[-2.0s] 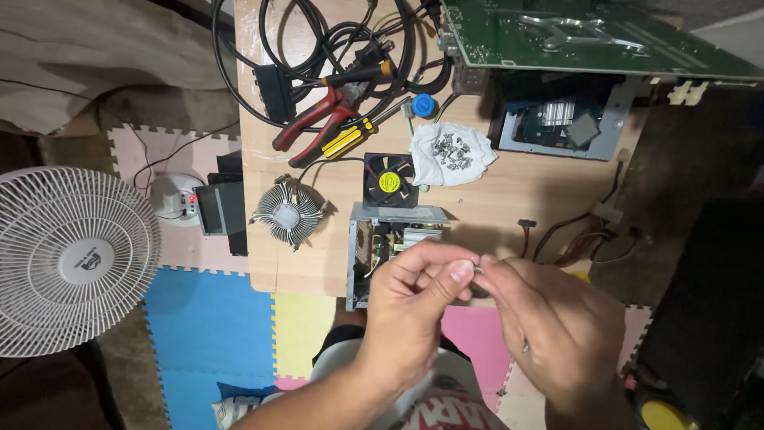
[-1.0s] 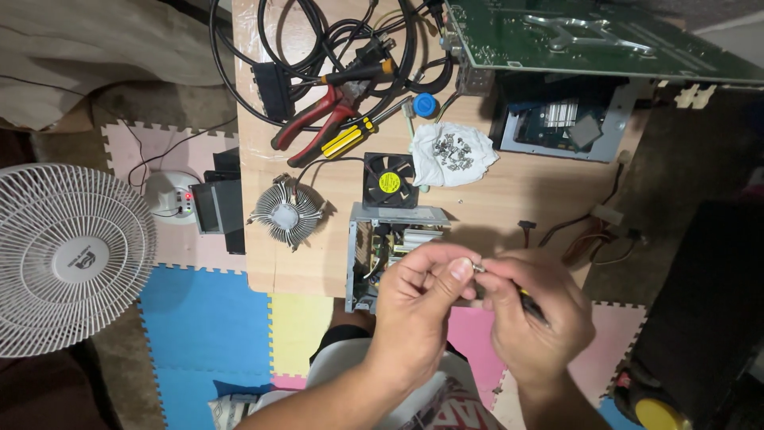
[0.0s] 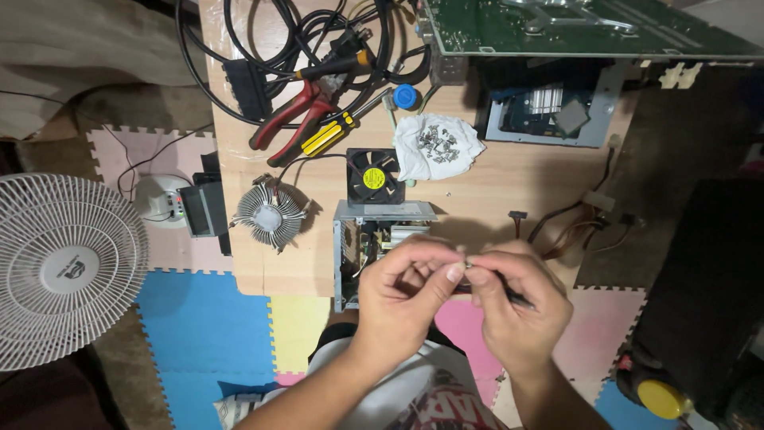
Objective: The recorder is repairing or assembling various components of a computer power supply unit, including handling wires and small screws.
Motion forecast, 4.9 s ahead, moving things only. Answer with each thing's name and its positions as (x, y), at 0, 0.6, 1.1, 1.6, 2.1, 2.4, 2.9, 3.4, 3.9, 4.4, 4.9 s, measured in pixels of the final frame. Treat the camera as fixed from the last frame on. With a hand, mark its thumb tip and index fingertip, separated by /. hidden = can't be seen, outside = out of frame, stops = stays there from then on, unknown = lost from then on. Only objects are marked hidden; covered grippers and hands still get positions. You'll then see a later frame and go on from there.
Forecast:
small yellow-handled screwdriver: (511, 295) (505, 288) (494, 266) hidden hidden hidden hidden (474, 232) outside outside outside
small silver screw: (463, 264) (458, 250) (455, 239) hidden hidden hidden hidden hidden (439, 337) outside outside
small silver screw: (469, 265) (465, 252) (461, 243) hidden hidden hidden hidden hidden hidden hidden hidden
small silver screw: hidden hidden hidden hidden hidden hidden (450, 155) (452, 196) (447, 362) outside outside
left hand: (456, 271)/(457, 259) (462, 270)/(459, 260) (451, 245)/(448, 237) (376, 195)/(374, 188) (375, 192)/(374, 182) (377, 192)/(376, 181) (376, 197)/(375, 185) (393, 213)/(385, 200) (420, 349)/(408, 296) outside/(384, 424) outside
right hand: (474, 267)/(477, 261) (480, 261)/(474, 267) (464, 249)/(469, 239) (446, 176)/(457, 158) (442, 183)/(433, 152) (444, 168)/(446, 154) (435, 153)/(444, 151) (457, 204)/(460, 194) (453, 348)/(471, 354) outside outside

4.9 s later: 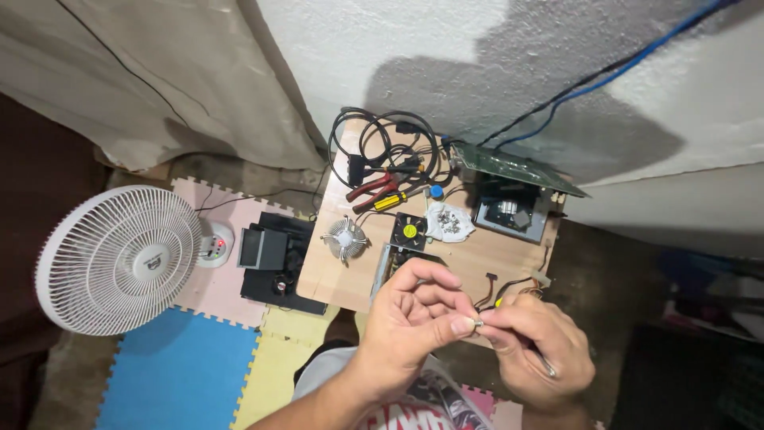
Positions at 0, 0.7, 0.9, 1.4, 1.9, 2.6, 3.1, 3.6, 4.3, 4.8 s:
small yellow-handled screwdriver: (526, 342) (483, 350) (481, 348) (482, 347) (461, 352) (444, 342) (451, 352) (458, 370) (460, 404) outside
small silver screw: (475, 322) (431, 311) (431, 312) (427, 317) (408, 321) (393, 316) (400, 334) (403, 350) (414, 387) (411, 406)
small silver screw: (481, 324) (434, 311) (434, 314) (437, 322) (422, 330) (403, 324) (411, 336) (412, 353) (421, 388) (414, 412)
left hand: (461, 321)/(452, 281) (419, 306)/(414, 262) (418, 311)/(410, 266) (414, 316)/(406, 280) (399, 322)/(392, 286) (384, 322)/(375, 273) (389, 341)/(378, 294) (392, 354)/(385, 312) (401, 386)/(403, 325) (395, 404)/(394, 336)
right hand: (474, 323)/(494, 312) (435, 308)/(452, 302) (433, 312)/(452, 306) (439, 323)/(449, 317) (424, 336)/(433, 325) (400, 325)/(413, 315) (408, 337)/(425, 328) (409, 354)/(427, 341) (415, 388)/(431, 376) (411, 411)/(430, 405)

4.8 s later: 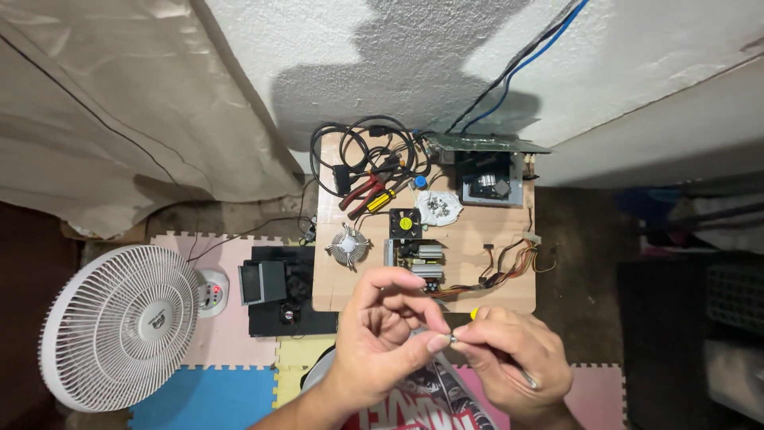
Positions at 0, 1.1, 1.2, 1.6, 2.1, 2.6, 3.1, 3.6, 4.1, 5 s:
small yellow-handled screwdriver: (505, 354) (484, 316) (482, 304) (465, 284) (460, 273) (461, 267) (468, 264) (476, 276) (478, 304) (537, 306)
small silver screw: (450, 338) (429, 302) (428, 293) (420, 264) (416, 252) (412, 243) (418, 246) (428, 263) (428, 279) (484, 289)
small silver screw: (455, 339) (434, 301) (435, 294) (428, 270) (426, 261) (425, 258) (426, 253) (432, 261) (430, 278) (490, 288)
left hand: (435, 340)/(418, 283) (419, 307)/(384, 278) (417, 298)/(382, 271) (413, 271)/(373, 255) (411, 264)/(371, 241) (409, 250)/(367, 237) (412, 255)/(367, 236) (417, 260)/(387, 234) (414, 276)/(386, 251) (473, 288)/(440, 265)
right hand: (452, 340)/(468, 328) (433, 304)/(449, 291) (433, 297)/(448, 283) (434, 271)/(436, 263) (433, 263)/(433, 258) (428, 262)/(432, 253) (429, 256)/(434, 242) (433, 260)/(445, 248) (432, 276)/(443, 266) (492, 286)/(504, 277)

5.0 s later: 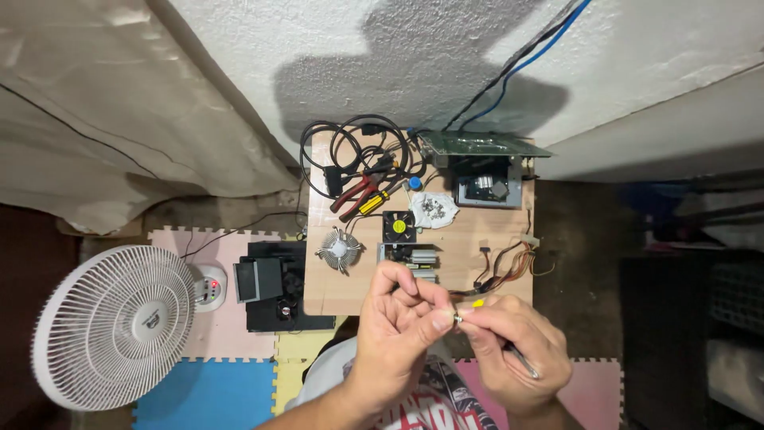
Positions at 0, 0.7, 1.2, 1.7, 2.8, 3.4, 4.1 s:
small yellow-handled screwdriver: (506, 342) (512, 309) (444, 295) (479, 291) hidden hidden hidden
small silver screw: (455, 318) (463, 297) (396, 290) hidden hidden hidden hidden
small silver screw: (460, 319) (467, 294) (406, 285) hidden hidden hidden hidden
left hand: (443, 317)/(412, 289) (454, 303)/(407, 299) (392, 294)/(353, 324) (444, 272)/(435, 267) (434, 217)/(432, 207) (418, 215)/(427, 193) (418, 215)/(427, 190)
right hand: (462, 316)/(474, 308) (472, 294)/(478, 285) (415, 287)/(410, 279) (463, 267)/(461, 268) (463, 203)/(462, 191) (453, 208)/(446, 191) (451, 208)/(440, 194)

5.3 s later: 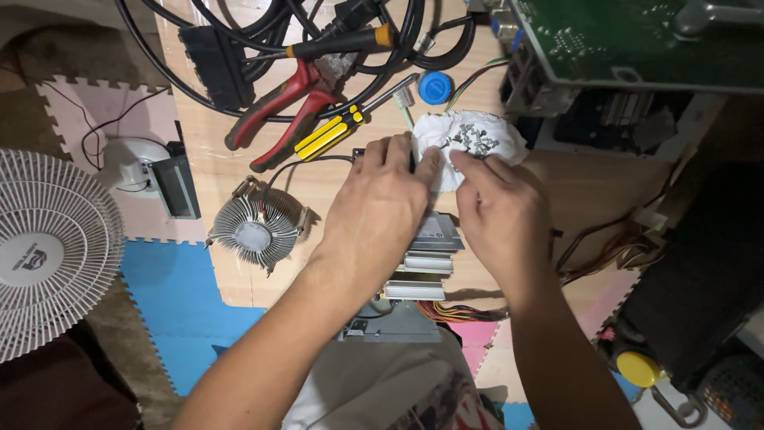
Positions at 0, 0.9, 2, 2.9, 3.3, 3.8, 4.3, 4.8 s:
left hand: (408, 193)/(427, 146) (405, 194)/(428, 146) (280, 413)/(273, 263) unknown
right hand: (468, 179)/(454, 155) (456, 147)/(453, 139) (357, 372)/(342, 369) unknown

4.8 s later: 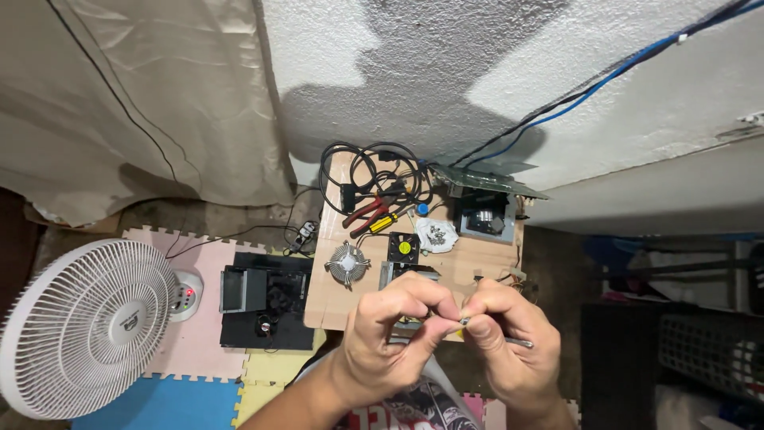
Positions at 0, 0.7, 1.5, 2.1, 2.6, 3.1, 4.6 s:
small yellow-handled screwdriver: (495, 338) (529, 359) (511, 357) (494, 362) (536, 338) (559, 361) (534, 350)
small silver screw: (462, 321) (480, 346) (480, 341) (479, 337) (506, 310) (522, 338) (509, 331)
small silver screw: (467, 321) (483, 346) (478, 339) (481, 337) (505, 309) (525, 339) (509, 338)
left hand: (450, 323)/(418, 304) (466, 347)/(430, 321) (471, 349)/(450, 331) (471, 346)/(454, 314) (497, 312)/(476, 254) (515, 339)/(495, 295) (502, 339)/(481, 316)
right hand: (470, 323)/(466, 317) (485, 348)/(494, 334) (490, 338)/(481, 329) (494, 329)/(480, 329) (514, 307)/(510, 299) (528, 340)/(531, 334) (509, 335)/(512, 331)

